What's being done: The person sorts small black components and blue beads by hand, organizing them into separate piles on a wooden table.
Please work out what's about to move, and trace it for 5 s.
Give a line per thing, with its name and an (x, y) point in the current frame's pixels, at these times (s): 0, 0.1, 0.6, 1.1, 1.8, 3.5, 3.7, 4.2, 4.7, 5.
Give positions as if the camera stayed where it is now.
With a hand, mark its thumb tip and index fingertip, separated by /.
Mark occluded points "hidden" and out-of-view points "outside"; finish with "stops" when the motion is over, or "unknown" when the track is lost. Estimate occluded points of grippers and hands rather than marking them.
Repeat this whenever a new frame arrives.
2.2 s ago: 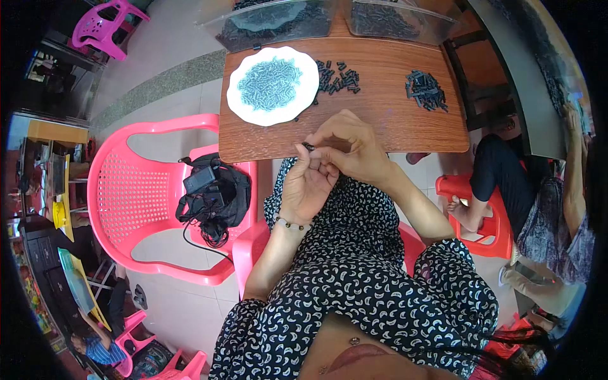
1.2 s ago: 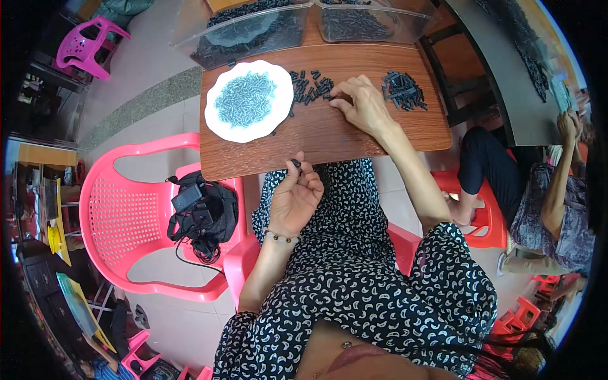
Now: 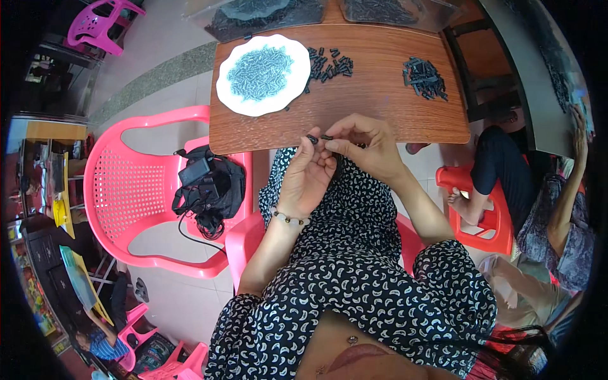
small black plastic sleeve: (312, 139) (312, 140) (314, 142) (315, 147) (318, 158) (305, 154) (309, 155) (313, 156) (340, 115) hidden
small black plastic plug: (327, 138) (327, 141) (327, 146) (324, 153) (326, 164) (314, 156) (318, 158) (322, 158) (348, 116) hidden
left hand: (300, 139)/(316, 130) (302, 140)/(317, 130) (303, 142)/(317, 134) (307, 147)/(320, 137) (308, 164)/(321, 155) (299, 161)/(307, 139) (302, 161)/(311, 141) (302, 161)/(316, 144) (298, 146)/(306, 148) (306, 136)/(296, 119)
right hand: (332, 145)/(328, 134) (332, 148)/(329, 136) (331, 153)/(332, 146) (329, 161)/(332, 153) (333, 168)/(327, 145) (334, 168)/(331, 144) (332, 166)/(333, 153) (330, 166)/(333, 154) (355, 123)/(359, 116) outside

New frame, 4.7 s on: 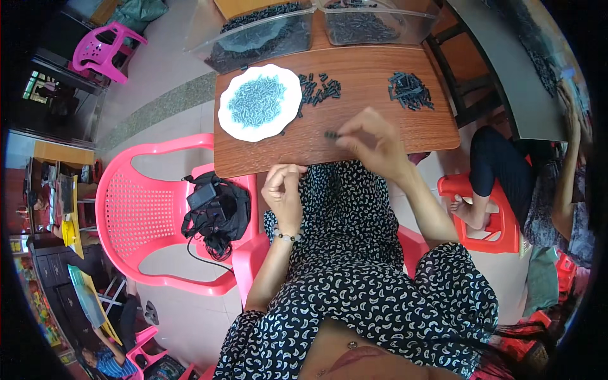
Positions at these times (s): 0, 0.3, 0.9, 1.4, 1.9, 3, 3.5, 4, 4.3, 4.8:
small black plastic sleeve: hidden hidden hidden hidden (318, 116) (313, 154) (292, 153) (283, 159) (277, 156) (271, 138)
left hand: (294, 167)/(302, 169) (302, 158)/(292, 142) (318, 152)/(303, 131) (320, 157)/(305, 133) (306, 149)/(311, 138) (301, 160)/(317, 150) (286, 160)/(294, 152) (271, 161)/(282, 152) (267, 159)/(277, 150) (263, 137)/(270, 130)
right hand: (344, 142)/(347, 134) (377, 9)/(382, 7) (337, 66)/(338, 66) (322, 80)/(329, 72) (323, 121)/(316, 98) (318, 163)/(319, 152) (301, 155)/(301, 145) (274, 111)/(279, 106) (278, 99)/(276, 97) (273, 98)/(268, 96)

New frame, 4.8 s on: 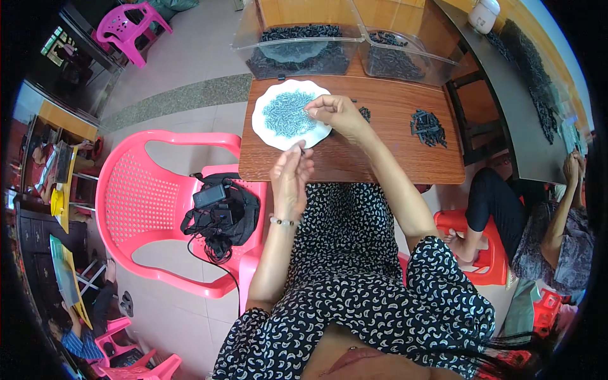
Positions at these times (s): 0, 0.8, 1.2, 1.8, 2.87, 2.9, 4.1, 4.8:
small black plastic sleeve: (302, 150) hidden hidden hidden (321, 148) (323, 150) (346, 172) (340, 176)
tiny bluish metal spring: (306, 112) (303, 113) (302, 113) (301, 111) (334, 140) (336, 141) hidden hidden
left hand: (296, 148)/(302, 143) (299, 113)/(303, 114) (296, 110)/(301, 112) (296, 109)/(296, 114) (315, 147)/(322, 137) (318, 150)/(324, 139) (335, 170)/(345, 167) (333, 175)/(342, 174)
right hand: (310, 113)/(305, 110) (309, 114)/(307, 110) (307, 113)/(306, 116) (307, 111)/(310, 110) (343, 140)/(344, 137) (346, 144)/(346, 141) (356, 179)/(358, 169) (363, 173)/(364, 167)

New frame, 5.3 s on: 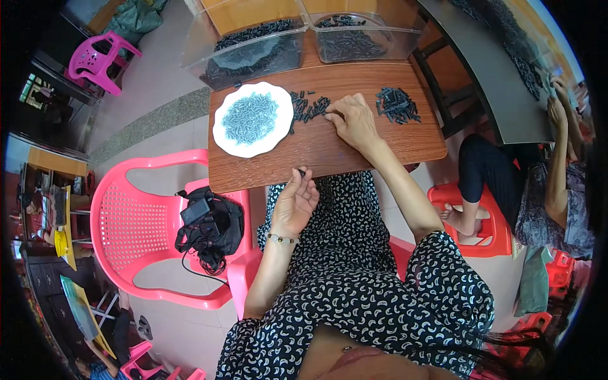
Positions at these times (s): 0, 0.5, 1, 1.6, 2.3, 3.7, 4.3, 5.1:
small black plastic sleeve: (301, 172) (301, 172) (304, 171) (305, 171) (306, 176) (313, 190) (319, 194) (311, 185)
small black plastic plug: (324, 113) (328, 123) (332, 156) (322, 174) (318, 180) (321, 196) (323, 199) (318, 187)
left hand: (292, 171)/(302, 171) (291, 171)/(302, 169) (293, 171)/(305, 168) (294, 173)/(304, 167) (297, 179)/(305, 170) (305, 194)/(318, 190) (310, 197)/(320, 193) (302, 190)/(312, 177)
right hand: (331, 115)/(332, 110) (332, 126)/(332, 123) (336, 155)/(327, 147) (330, 178)/(325, 168) (324, 188)/(322, 181) (324, 198)/(317, 172) (328, 200)/(315, 187) (326, 195)/(331, 177)

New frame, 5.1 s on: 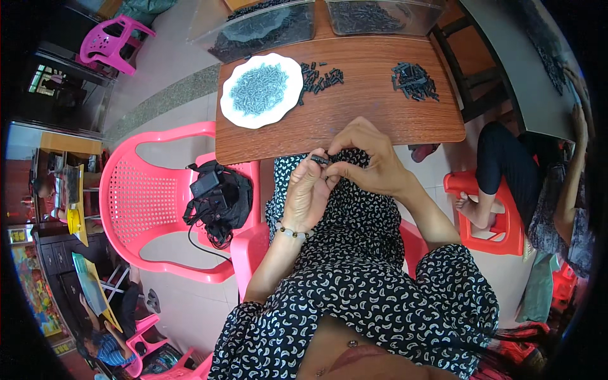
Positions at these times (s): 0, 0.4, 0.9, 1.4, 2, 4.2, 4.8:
left hand: (308, 164)/(319, 151) (311, 156)/(324, 147) (300, 141)/(312, 138) (303, 142)/(313, 140) (304, 142)/(315, 142) (277, 143)/(286, 141) (277, 144)/(285, 142)
right hand: (332, 170)/(338, 152) (331, 163)/(339, 154) (357, 18)/(366, 23) (323, 46)/(320, 42) (326, 68)/(322, 64) (292, 76)/(295, 71) (277, 83)/(278, 81)

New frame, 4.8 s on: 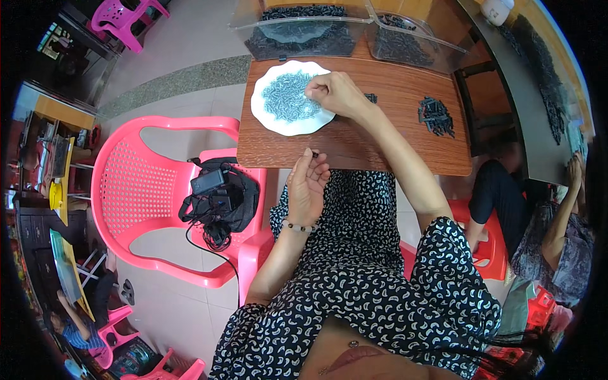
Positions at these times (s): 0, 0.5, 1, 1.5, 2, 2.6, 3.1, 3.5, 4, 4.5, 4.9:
small black plastic sleeve: (314, 155) (315, 149) (326, 151) (333, 142) hidden hidden hidden hidden hidden hidden hidden
tiny bluish metal spring: (307, 96) (327, 122) (336, 151) (334, 132) (323, 120) (319, 117) (311, 114) (311, 115) (309, 114) (310, 109) (308, 103)
left hand: (306, 154)/(313, 153) (305, 152)/(315, 145) (315, 153)/(328, 148) (323, 138)/(330, 132) (325, 129)/(321, 122) (320, 125)/(318, 120) (310, 120)/(312, 120) (311, 120)/(310, 120) (311, 121)/(309, 119) (306, 115)/(313, 117) (306, 113)/(308, 115)
right hand: (312, 93)/(312, 92) (332, 118)/(329, 116) (346, 154)/(342, 145) (344, 134)/(339, 128) (333, 120)/(329, 115) (325, 116)/(322, 114) (318, 114)/(315, 108) (316, 115)/(317, 110) (316, 114)/(315, 110) (314, 109)/(309, 103) (312, 104)/(311, 104)

